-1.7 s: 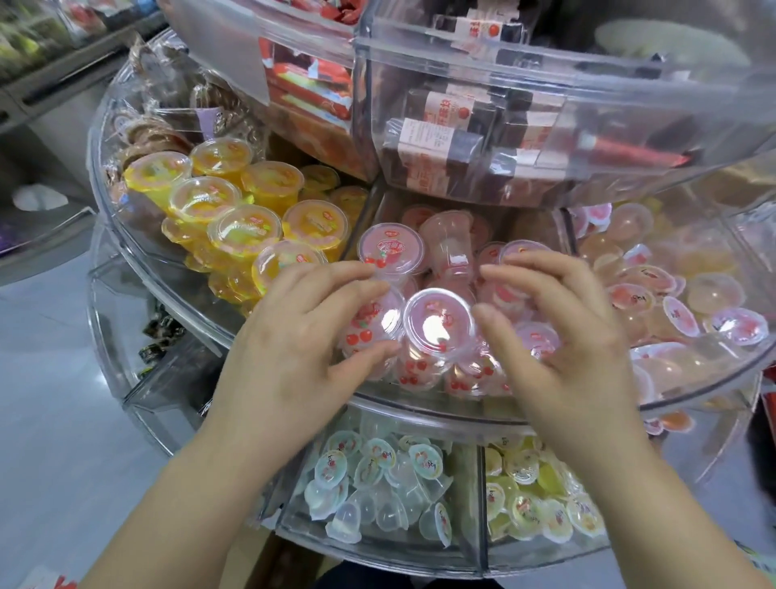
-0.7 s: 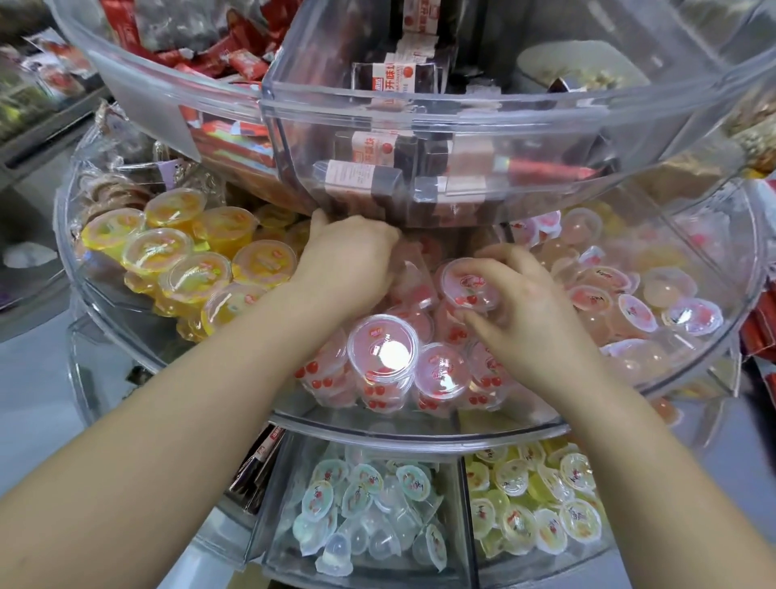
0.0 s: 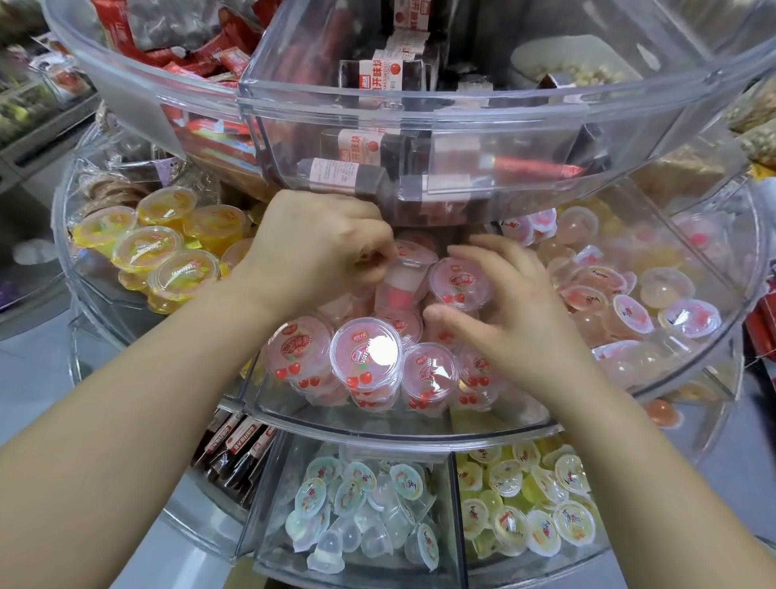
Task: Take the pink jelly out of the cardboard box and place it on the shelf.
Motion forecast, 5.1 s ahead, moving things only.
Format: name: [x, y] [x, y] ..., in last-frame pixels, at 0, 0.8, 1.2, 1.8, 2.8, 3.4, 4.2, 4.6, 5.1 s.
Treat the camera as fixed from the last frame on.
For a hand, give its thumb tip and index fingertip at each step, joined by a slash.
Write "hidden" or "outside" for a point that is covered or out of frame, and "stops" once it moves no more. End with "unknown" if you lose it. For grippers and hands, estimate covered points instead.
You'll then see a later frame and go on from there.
pink jelly cup: [406, 267] [394, 283] [392, 282] [392, 284] [390, 292] [399, 285] stops
left hand: [379, 253]/[381, 256] [386, 309]/[392, 243] [384, 307]/[392, 247] [385, 308]/[403, 244] [378, 353]/[399, 262] [372, 341]/[369, 285] [321, 362]/[322, 324] [275, 331]/[283, 307] outside
right hand: [424, 312]/[442, 251] [382, 317]/[389, 268] [392, 319]/[396, 268] [415, 323]/[410, 252] [390, 321]/[387, 273] [377, 389]/[370, 310] [374, 361]/[377, 323] [391, 341]/[391, 314] outside

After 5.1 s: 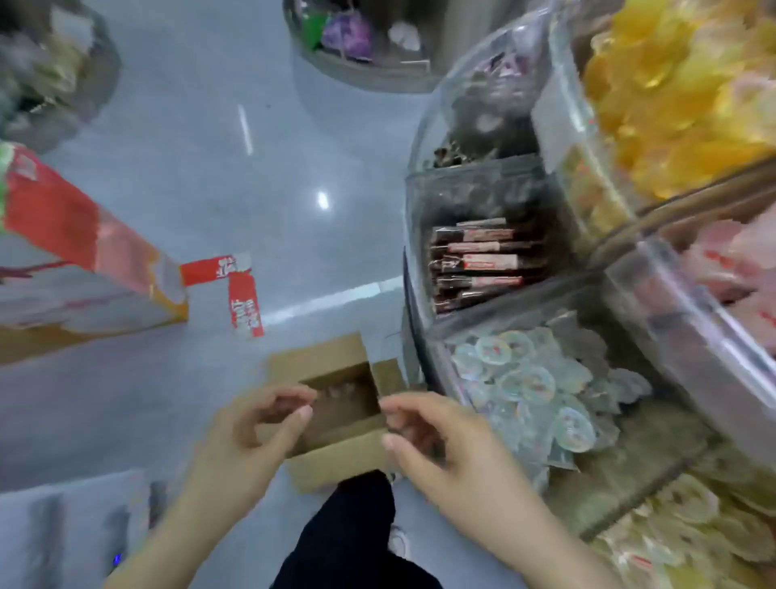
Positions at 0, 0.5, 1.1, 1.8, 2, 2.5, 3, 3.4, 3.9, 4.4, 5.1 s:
pink jelly cup: hidden [303, 410] [321, 416] [301, 374] [384, 354] outside outside outside outside outside hidden
pink jelly cup: hidden [318, 404] [331, 410] [341, 401] [457, 418] outside outside outside outside outside hidden
left hand: [312, 409]/[323, 401] [299, 439]/[297, 435] [327, 418]/[318, 406] [310, 408]/[322, 379] [406, 402]/[406, 337] outside outside outside outside outside [249, 459]/[251, 448]
right hand: [379, 439]/[367, 409] [332, 432]/[337, 427] [320, 402]/[331, 402] [308, 421]/[327, 389] [395, 429]/[447, 393] outside outside outside outside outside [338, 423]/[346, 410]

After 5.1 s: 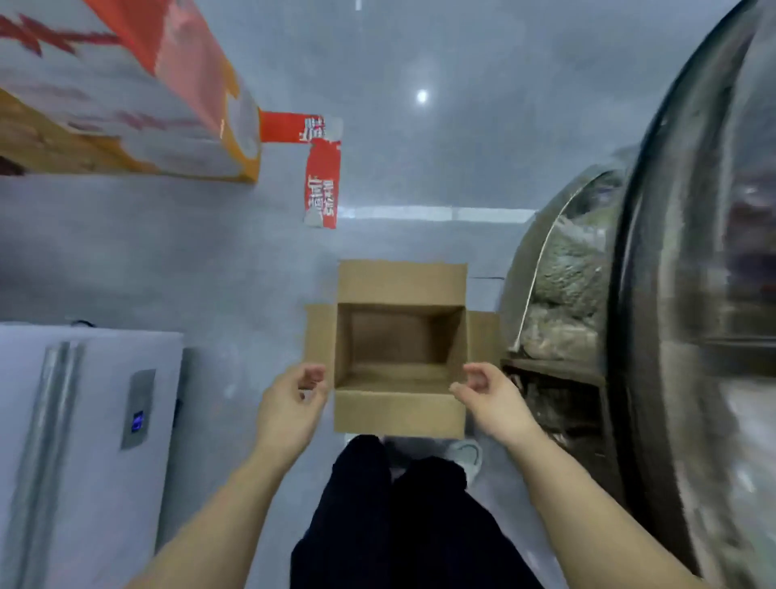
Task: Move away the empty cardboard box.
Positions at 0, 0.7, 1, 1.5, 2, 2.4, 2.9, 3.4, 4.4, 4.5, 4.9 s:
open brown cardboard box: [400, 349] [391, 322] [351, 217] outside outside outside outside outside outside outside outside
left hand: [324, 381]/[330, 371] [315, 343]/[317, 319] [209, 245]/[214, 217] outside outside outside outside outside outside outside outside
right hand: [448, 383]/[458, 368] [453, 336]/[457, 308] [462, 224]/[471, 174] outside outside outside outside outside outside outside outside

